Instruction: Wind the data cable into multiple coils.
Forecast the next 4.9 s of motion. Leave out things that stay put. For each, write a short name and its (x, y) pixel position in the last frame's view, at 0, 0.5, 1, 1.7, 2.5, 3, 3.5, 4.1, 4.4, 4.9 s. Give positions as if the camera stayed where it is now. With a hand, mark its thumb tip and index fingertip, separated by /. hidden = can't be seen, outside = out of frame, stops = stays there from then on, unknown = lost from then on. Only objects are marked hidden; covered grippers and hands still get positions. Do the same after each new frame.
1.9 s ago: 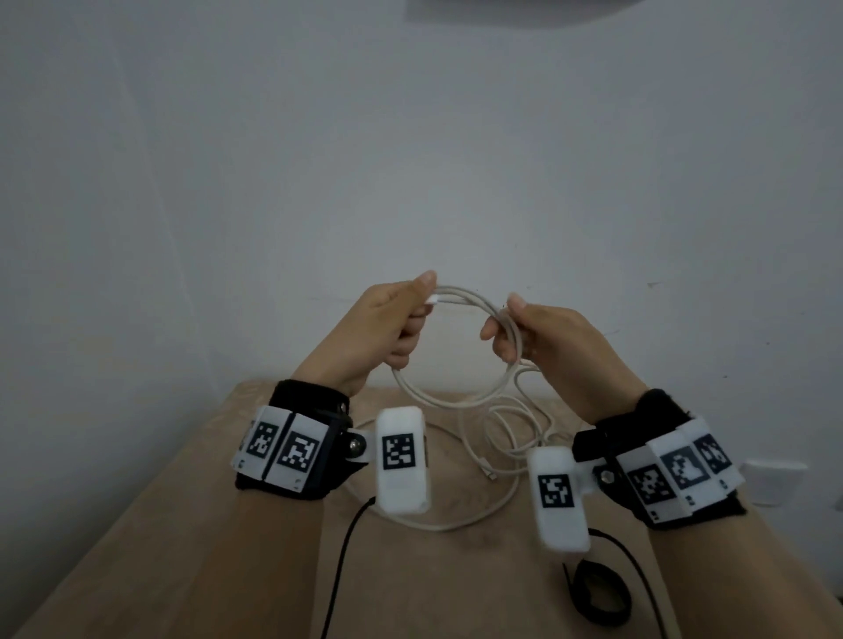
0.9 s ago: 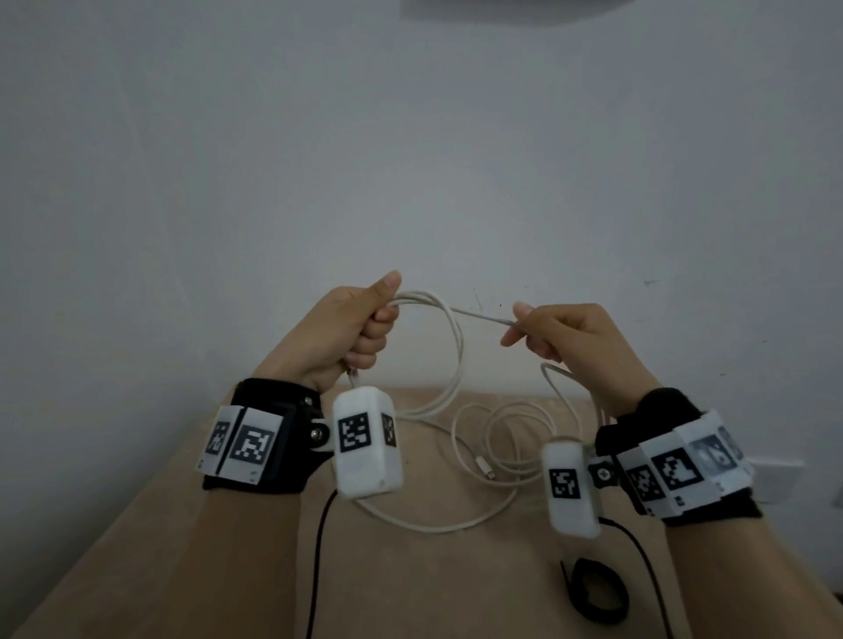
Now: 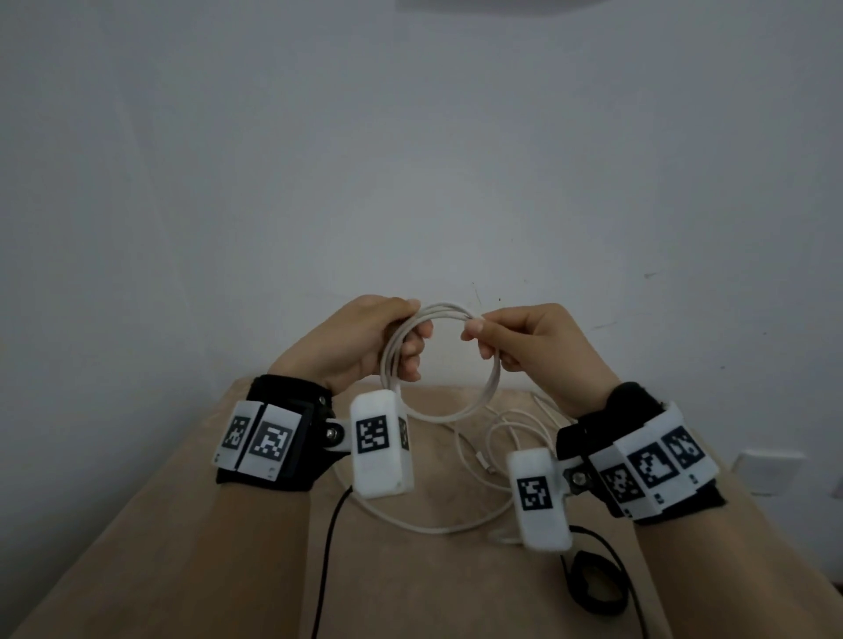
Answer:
white data cable: (445, 382) (449, 389) (424, 357) (449, 351) (464, 362) (461, 385) (442, 380) (419, 365) (417, 364) (424, 360)
left hand: (418, 300)/(428, 337) (442, 292)/(414, 329) (350, 244)/(338, 285) (397, 243)/(388, 284) (410, 271)/(408, 300) (430, 276)/(448, 326) (418, 278)/(399, 320) (299, 252)/(307, 287) (286, 247)/(294, 281) (323, 241)/(328, 278)
right hand: (471, 320)/(465, 339) (481, 310)/(471, 337) (525, 308)/(515, 315) (481, 293)/(475, 297) (507, 284)/(488, 286) (482, 306)/(469, 319) (489, 305)/(470, 331) (509, 346)/(513, 357) (518, 337)/(543, 375) (539, 298)/(534, 335)

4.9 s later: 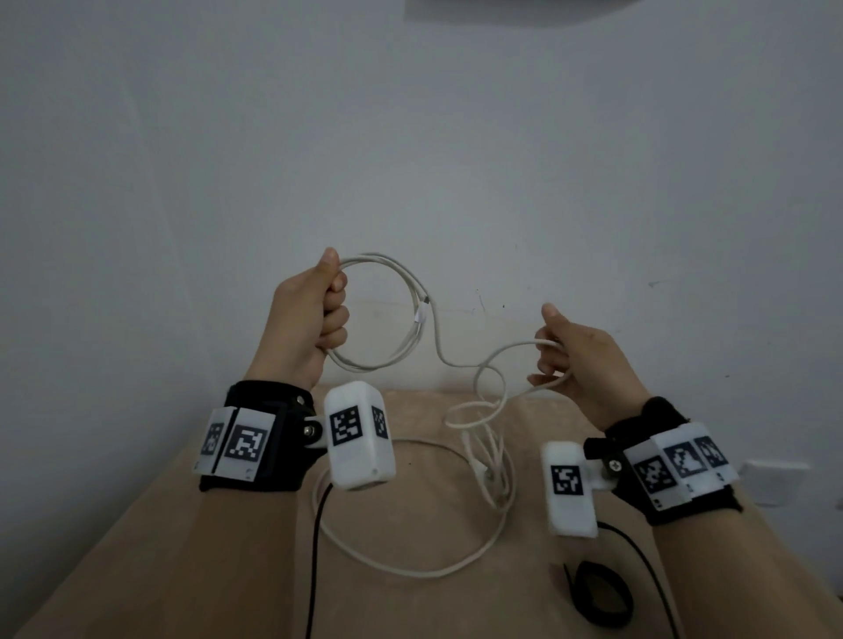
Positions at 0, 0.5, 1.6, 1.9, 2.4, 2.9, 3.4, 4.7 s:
white data cable: (428, 366) (412, 368) (382, 358) (377, 337) (386, 328) (390, 333) (389, 341) (372, 325)
left hand: (329, 247)/(334, 284) (328, 246)/(333, 283) (266, 248)/(282, 280) (260, 222)/(276, 262) (245, 210)/(261, 252) (251, 221)/(266, 260) (265, 230)/(277, 267) (198, 250)/(216, 283)
right hand: (543, 305)/(538, 342) (479, 362)/(480, 398) (439, 392)/(428, 392) (470, 366)/(465, 362) (504, 344)/(539, 365) (528, 343)/(522, 329) (514, 329)/(496, 314) (547, 348)/(569, 365)

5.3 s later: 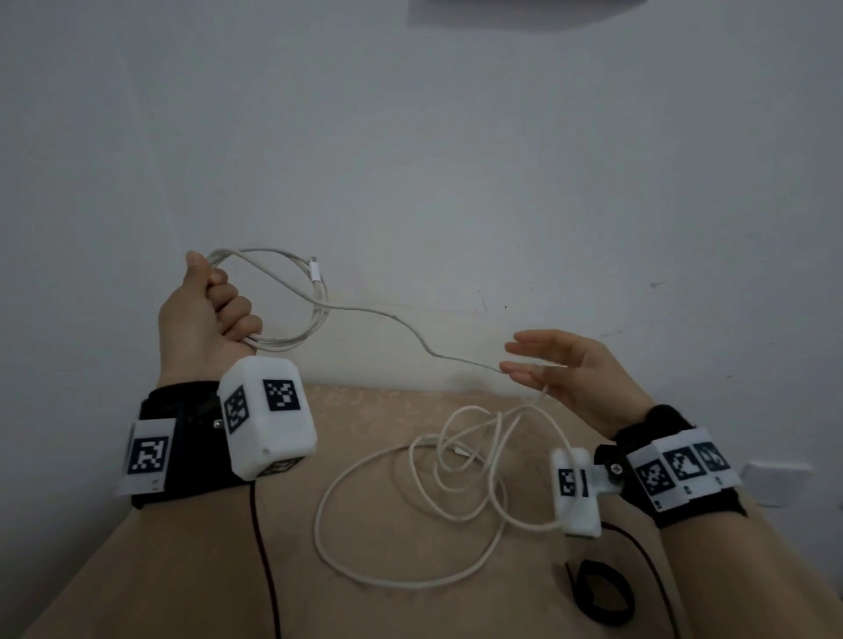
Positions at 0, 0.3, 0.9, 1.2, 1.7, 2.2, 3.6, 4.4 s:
white data cable: (369, 329) (358, 306) (398, 335) (386, 339) (424, 320) (438, 344) (450, 330) (442, 353)
left hand: (194, 246)/(212, 279) (139, 217)/(172, 258) (286, 211)/(298, 254) (284, 212)/(300, 254) (398, 223)/(399, 273) (396, 230)/(383, 277) (367, 229)/(380, 269) (388, 277)/(414, 297)
right hand: (529, 371)/(516, 345) (583, 324)/(558, 307) (526, 355)/(520, 348) (536, 339)/(528, 349) (406, 340)/(432, 289) (498, 291)/(502, 299) (509, 291)/(473, 287) (486, 310)/(464, 323)

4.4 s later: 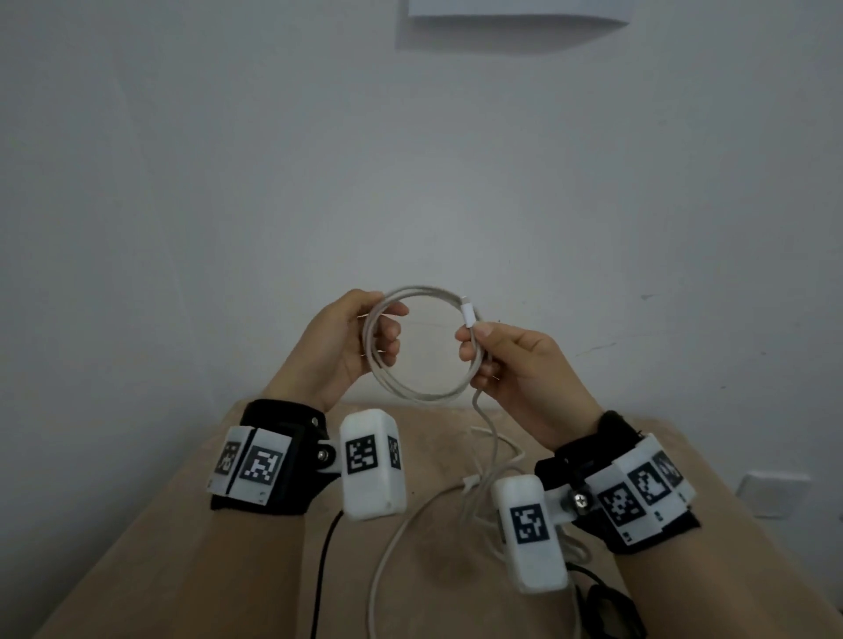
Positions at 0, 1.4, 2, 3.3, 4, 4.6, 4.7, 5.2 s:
white data cable: (435, 369) (407, 376) (417, 376) (438, 374) (446, 401) (451, 415) (444, 407) (431, 384)
left hand: (380, 294)/(406, 313) (367, 265)/(343, 305) (386, 268)/(358, 309) (381, 276)/(371, 317) (408, 303)/(425, 352) (458, 326)/(432, 367) (433, 311)/(412, 350) (380, 293)/(374, 328)
right hand: (478, 325)/(455, 339) (449, 358)/(442, 339) (466, 355)/(461, 354) (478, 315)/(447, 329) (479, 331)/(455, 352) (480, 327)/(446, 369) (507, 311)/(454, 348) (504, 304)/(461, 332)

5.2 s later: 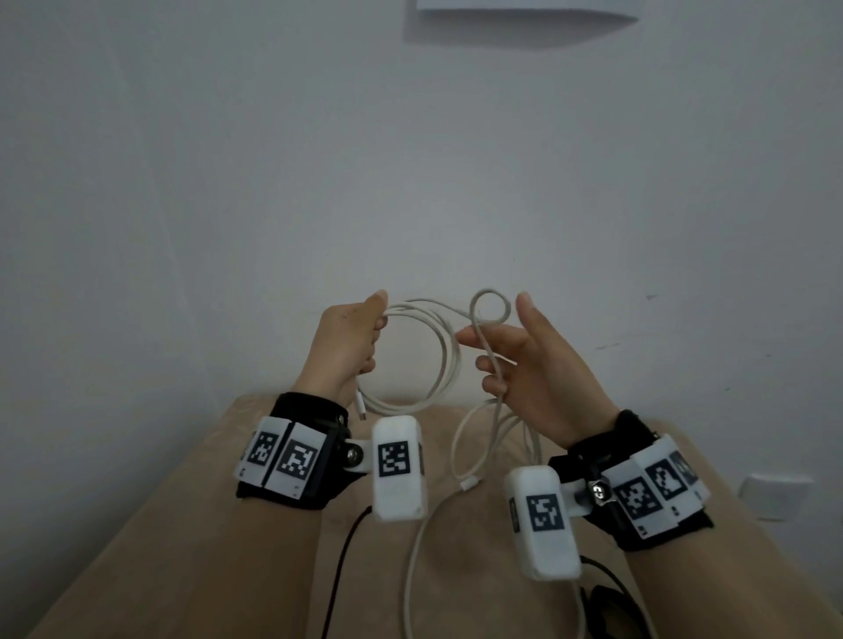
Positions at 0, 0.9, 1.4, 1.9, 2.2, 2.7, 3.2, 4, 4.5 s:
white data cable: (435, 382) (412, 357) (445, 358) (451, 359) (452, 361) (442, 397) (441, 357) (449, 352) (456, 357)
left hand: (384, 290)/(377, 325) (366, 250)/(352, 300) (412, 255)/(394, 299) (411, 268)/(400, 306) (398, 259)/(443, 313) (453, 294)/(431, 361) (401, 253)/(376, 304) (399, 251)/(377, 300) (396, 264)/(385, 312)
right hand: (509, 302)/(465, 330) (487, 340)/(489, 289) (473, 317)/(458, 321) (497, 302)/(468, 301) (499, 305)/(474, 305) (466, 333)/(439, 335) (479, 350)/(452, 347) (508, 306)/(472, 312) (508, 306)/(479, 299)

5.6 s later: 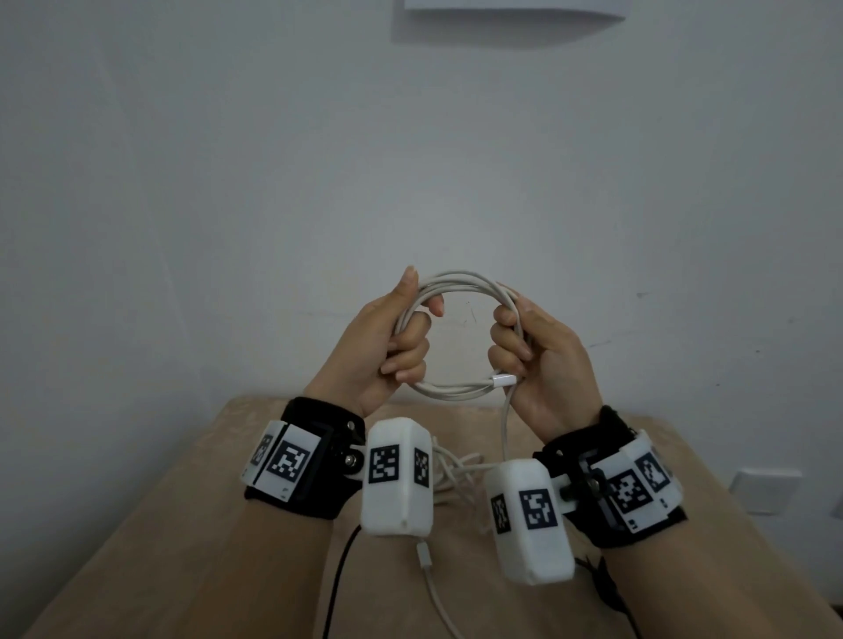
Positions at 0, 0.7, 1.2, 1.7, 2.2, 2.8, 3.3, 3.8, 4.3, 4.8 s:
white data cable: (458, 358) (451, 406) (435, 375) (426, 362) (425, 358) (436, 365) (429, 411) (433, 375) (436, 419) (435, 382)
left hand: (412, 267)/(438, 312) (453, 302)/(454, 369) (418, 276)/(398, 322) (384, 265)/(371, 308) (379, 256)/(367, 300) (395, 276)/(414, 319) (478, 343)/(435, 374) (415, 275)/(394, 316) (452, 331)/(437, 385) (438, 299)/(399, 349)
right hand: (514, 305)/(495, 292) (478, 332)/(448, 332) (482, 321)/(453, 324) (480, 316)/(444, 321) (457, 350)/(452, 314) (467, 331)/(459, 356) (437, 369)/(430, 382) (454, 345)/(453, 361) (441, 371)/(446, 398) (486, 319)/(457, 338)

